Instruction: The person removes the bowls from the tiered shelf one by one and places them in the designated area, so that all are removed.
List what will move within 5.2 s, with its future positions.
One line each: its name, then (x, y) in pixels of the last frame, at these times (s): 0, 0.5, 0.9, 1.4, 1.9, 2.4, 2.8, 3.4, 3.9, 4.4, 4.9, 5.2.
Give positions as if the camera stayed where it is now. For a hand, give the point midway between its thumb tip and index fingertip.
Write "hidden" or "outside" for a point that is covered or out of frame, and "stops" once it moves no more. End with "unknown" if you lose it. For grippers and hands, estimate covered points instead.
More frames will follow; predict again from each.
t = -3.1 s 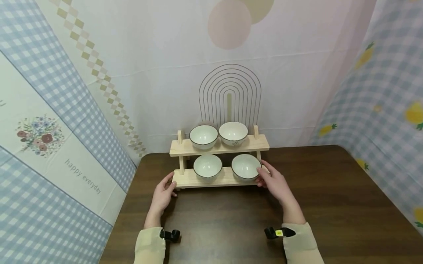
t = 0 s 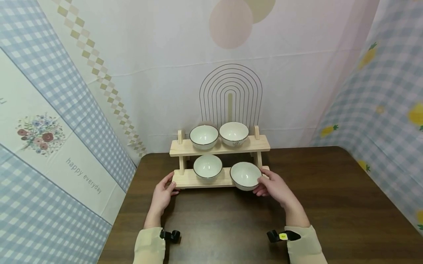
white bowl with dark rim: (245, 177) (236, 194) (226, 203) (208, 207) (203, 207) stops
right hand: (259, 174) (247, 185) (237, 193) (221, 198) (216, 200) stops

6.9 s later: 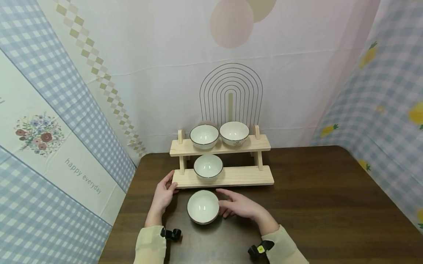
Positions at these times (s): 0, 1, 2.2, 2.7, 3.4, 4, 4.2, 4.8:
right hand: (219, 195) (225, 165) (220, 166) (219, 165) (219, 166) (219, 168) stops

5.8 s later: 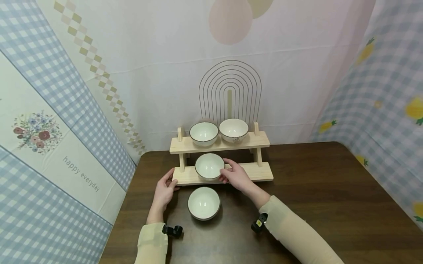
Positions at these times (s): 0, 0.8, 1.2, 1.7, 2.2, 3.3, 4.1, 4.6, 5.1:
white bowl with dark rim: (210, 167) (215, 171) (221, 173) (231, 174) (232, 179) (239, 201) (238, 206) stops
right hand: (223, 165) (229, 170) (234, 173) (243, 175) (246, 177) (249, 191) (248, 195) stops

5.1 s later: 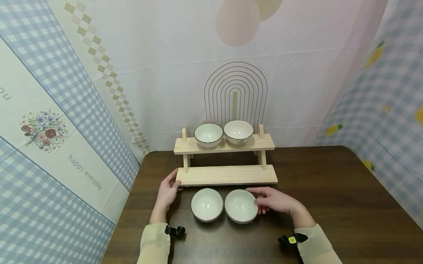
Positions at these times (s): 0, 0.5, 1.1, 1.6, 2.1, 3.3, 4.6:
left hand: (181, 174) (180, 175) (180, 175) (180, 175) (180, 175) (181, 173) (178, 141)
right hand: (251, 196) (251, 197) (251, 198) (252, 197) (254, 194) (256, 179) (255, 127)

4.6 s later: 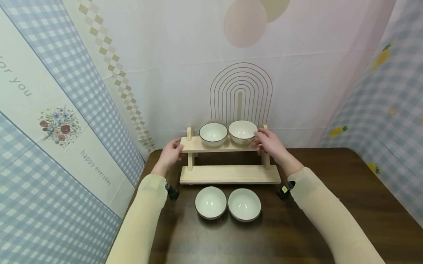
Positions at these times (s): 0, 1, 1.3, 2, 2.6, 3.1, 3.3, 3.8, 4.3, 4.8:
cream bowl with dark rim: (243, 132) (243, 135) (243, 135) (242, 133) (243, 132) (247, 134) (254, 140) (273, 174) (285, 192) (284, 204)
right hand: (258, 129) (256, 132) (254, 133) (255, 132) (256, 130) (260, 135) (265, 143) (286, 172) (295, 186) (291, 193)

